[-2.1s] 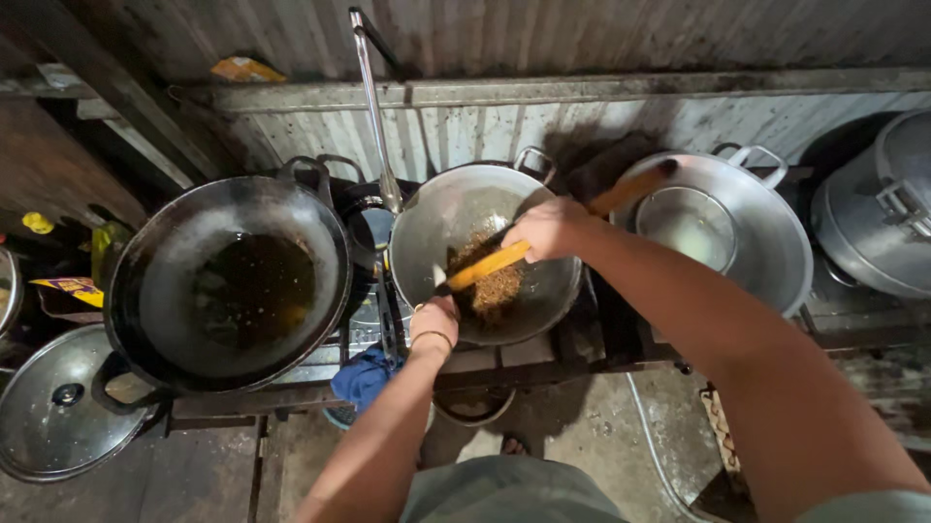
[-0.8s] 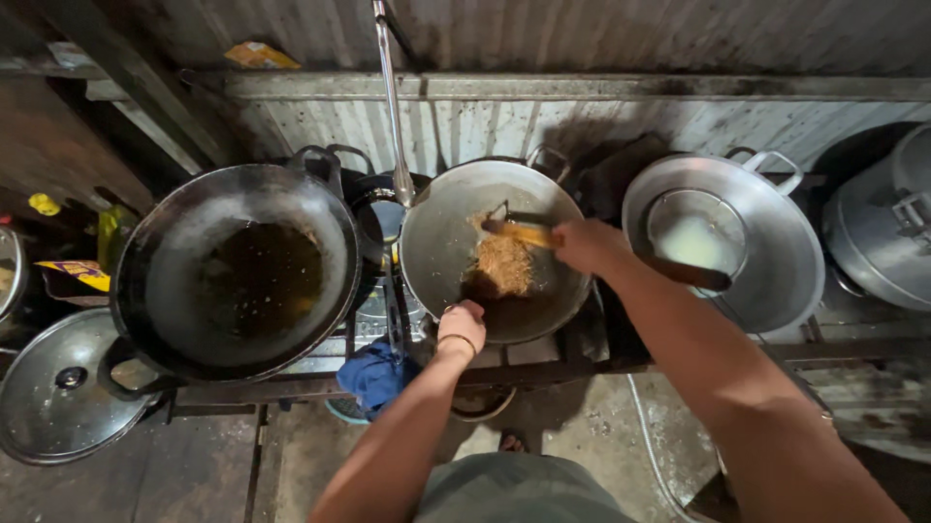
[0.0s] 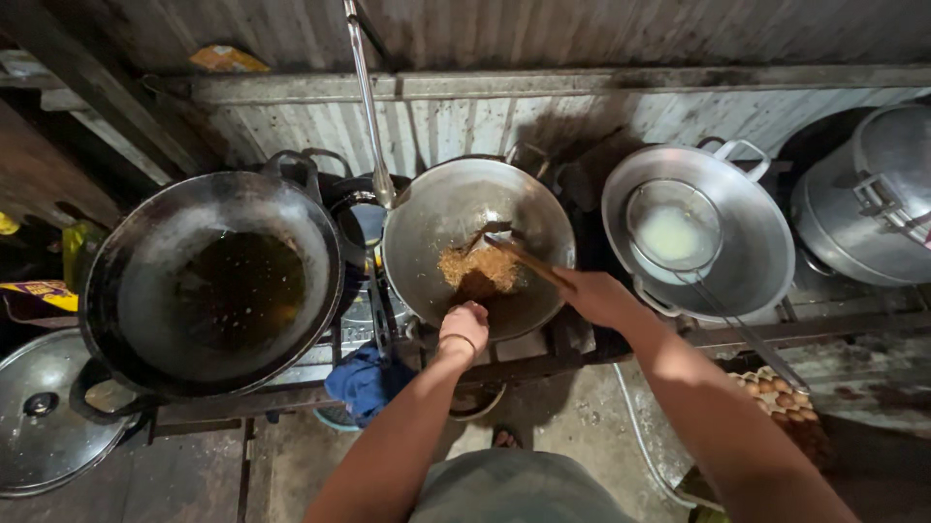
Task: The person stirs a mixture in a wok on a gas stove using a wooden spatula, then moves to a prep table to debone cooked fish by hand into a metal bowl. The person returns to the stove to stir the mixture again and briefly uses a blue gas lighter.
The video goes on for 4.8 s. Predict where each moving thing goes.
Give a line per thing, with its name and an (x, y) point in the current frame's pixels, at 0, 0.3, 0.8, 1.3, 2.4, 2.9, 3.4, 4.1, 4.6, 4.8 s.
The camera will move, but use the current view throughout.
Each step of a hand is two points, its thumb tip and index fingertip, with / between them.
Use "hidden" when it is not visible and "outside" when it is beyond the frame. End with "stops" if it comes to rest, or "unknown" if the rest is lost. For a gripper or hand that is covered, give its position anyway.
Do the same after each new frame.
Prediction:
wooden-handled spatula: (541, 270) (513, 277) (522, 278) (512, 297) (508, 275) (535, 289) (540, 283) (519, 293) (540, 250) (547, 250)
left hand: (482, 317)/(481, 313) (481, 315)/(481, 313) (476, 314)/(472, 313) (478, 318)/(479, 314) (481, 322)/(482, 321) (492, 323)/(491, 321) stops
right hand: (562, 290)/(556, 267) (524, 295)/(518, 272) (520, 268)/(513, 270) (531, 328)/(527, 306) (515, 297)/(514, 277) (551, 319)/(544, 296) (555, 305)/(548, 284) (539, 319)/(535, 299) (536, 247)/(530, 247) (543, 248)/(541, 237)

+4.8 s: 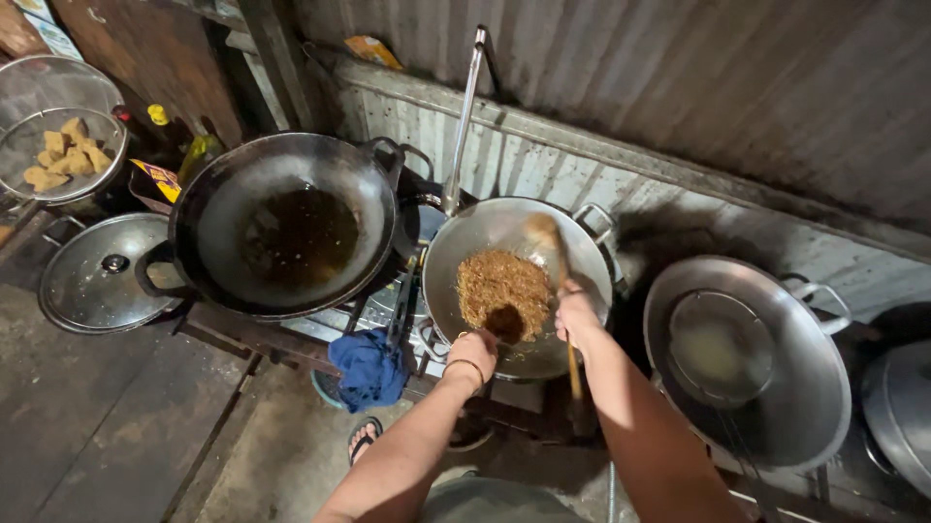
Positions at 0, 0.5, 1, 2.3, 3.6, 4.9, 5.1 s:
wooden-handled spatula: (564, 295) (530, 319) (554, 316) (522, 317) (555, 315) hidden hidden
left hand: (492, 346)/(491, 345) (495, 345)/(495, 342) (490, 348)/(492, 345) (477, 340)/(482, 335) (486, 339)/(489, 340) (266, 350)/(272, 351) (59, 409)/(62, 404)
right hand: (560, 291)/(563, 281) (551, 334)/(542, 314) (561, 340)/(564, 322) (530, 337)/(535, 321) (564, 348)/(568, 331) (329, 332)/(329, 312) (99, 371)/(96, 359)

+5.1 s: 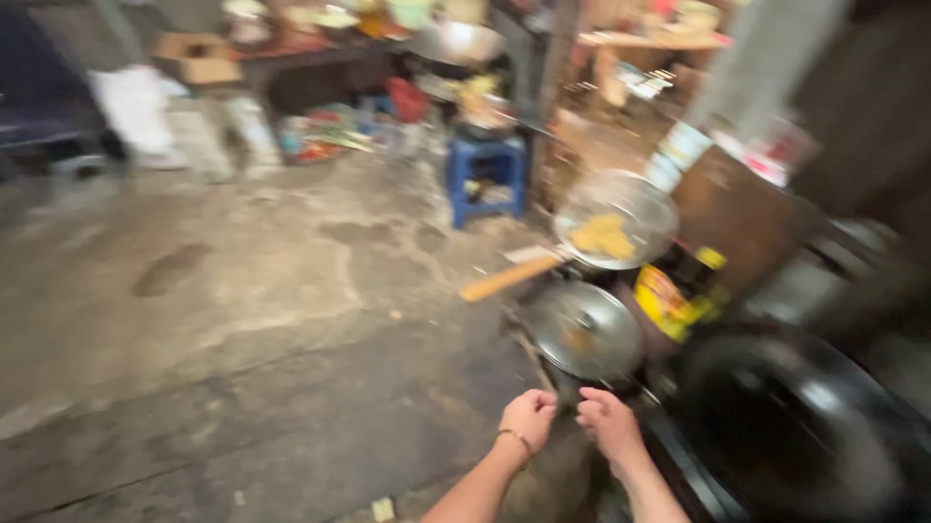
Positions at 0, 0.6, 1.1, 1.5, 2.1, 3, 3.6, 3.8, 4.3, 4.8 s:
left hand: (550, 406)/(549, 401) (356, 295)/(356, 292) (261, 208)/(264, 209) (232, 93)/(233, 92) (211, 24)/(209, 20) (228, 9)/(226, 5) outside outside outside outside
right hand: (582, 405)/(579, 392) (397, 279)/(394, 273) (273, 150)/(274, 151) (296, 76)/(297, 79) outside outside outside/(253, 1) outside outside outside

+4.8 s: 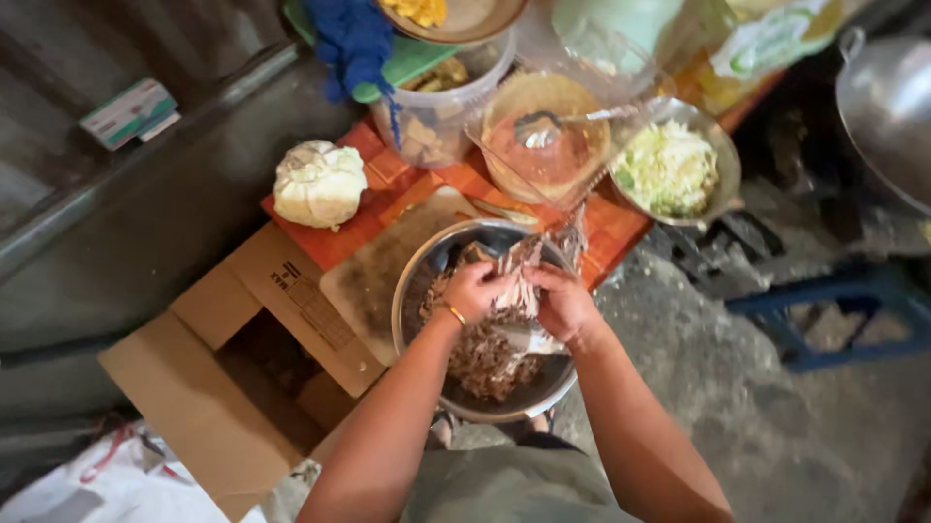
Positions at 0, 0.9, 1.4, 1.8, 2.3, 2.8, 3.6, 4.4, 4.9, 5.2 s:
large piece of cooked fish: (519, 288) (501, 307) (506, 313) (515, 331) stops
small chunk of fish flesh: hidden hidden (490, 266) (485, 279) (485, 287) (489, 277) (491, 276) (492, 271) (496, 270) (479, 274)
left hand: (512, 282)/(503, 282) (501, 279)/(496, 272) (482, 269)/(483, 270) (481, 276)/(483, 280) (485, 302)/(474, 295) (486, 291)/(479, 273) (488, 282)/(474, 286) (496, 286)/(496, 272) (490, 276)/(483, 254) (475, 269)/(472, 256)
right hand: (527, 270)/(512, 261) (516, 285)/(515, 264) (517, 284)/(511, 271) (510, 275)/(510, 253) (496, 295)/(491, 279) (505, 286)/(504, 279) (505, 285)/(501, 278) (515, 285)/(514, 276) (529, 273)/(531, 272) (530, 273)/(529, 269)

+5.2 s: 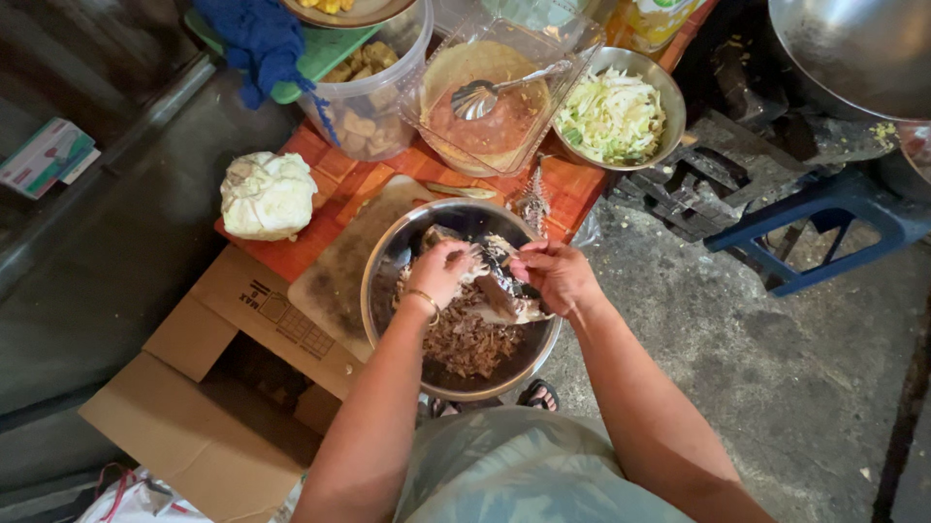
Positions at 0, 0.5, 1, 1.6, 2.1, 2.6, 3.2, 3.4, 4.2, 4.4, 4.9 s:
small chunk of fish flesh: (477, 263) (487, 260) (484, 266) (516, 270) (479, 277) (475, 270) (494, 287) (500, 292) (499, 297) (500, 293) (496, 279)
left hand: (472, 259)/(467, 247) (505, 263)/(502, 251) (494, 262)/(492, 258) (529, 278)/(528, 271) (488, 267)/(487, 270) (472, 273)/(467, 261) (497, 295)/(487, 287) (499, 296)/(490, 291) (492, 294)/(492, 293) (491, 290)/(491, 289) (500, 279)/(494, 277)
right hand: (525, 252)/(524, 248) (509, 263)/(509, 259) (523, 270)/(525, 269) (540, 273)/(542, 269) (571, 249)/(570, 245) (588, 210)/(593, 207) (544, 279)/(545, 274) (523, 287)/(532, 277) (599, 230)/(601, 226) (597, 225)/(600, 221) (507, 282)/(505, 274)

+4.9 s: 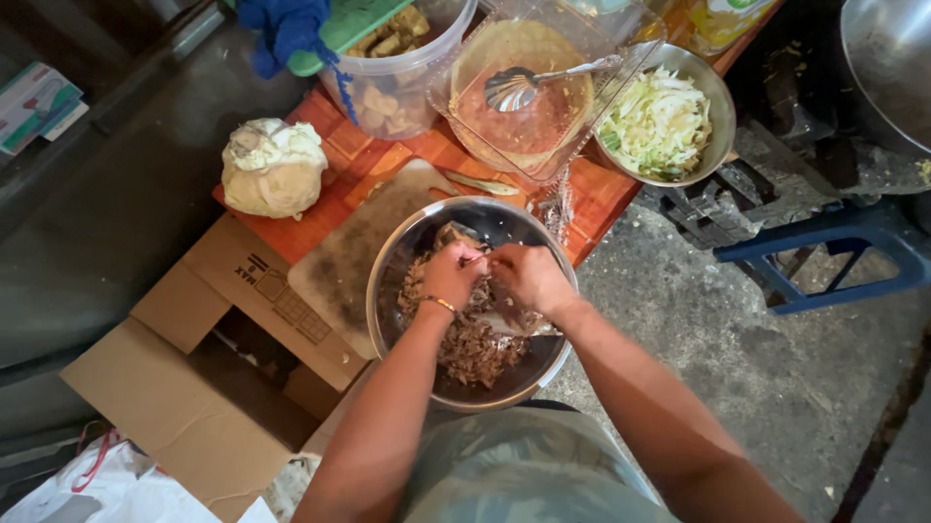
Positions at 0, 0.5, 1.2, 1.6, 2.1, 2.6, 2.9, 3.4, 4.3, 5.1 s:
small chunk of fish flesh: (482, 263) (487, 260) (484, 258) (473, 258) (467, 251) (469, 254) (462, 259) (477, 270) hidden hidden
left hand: (485, 262)/(478, 260) (485, 251)/(487, 248) (482, 263)/(481, 250) (466, 258)/(464, 261) (464, 251)/(461, 250) (469, 257)/(466, 253) (459, 257)/(457, 260) (477, 266)/(475, 270) (453, 278)/(447, 277) (451, 242)/(447, 239)
right hand: (493, 267)/(492, 259) (504, 248)/(504, 257) (502, 261)/(499, 269) (514, 246)/(513, 244) (489, 290)/(494, 279) (489, 244)/(489, 247) (501, 238)/(500, 240) (516, 245)/(517, 243) (586, 195)/(589, 199) (500, 296)/(512, 283)

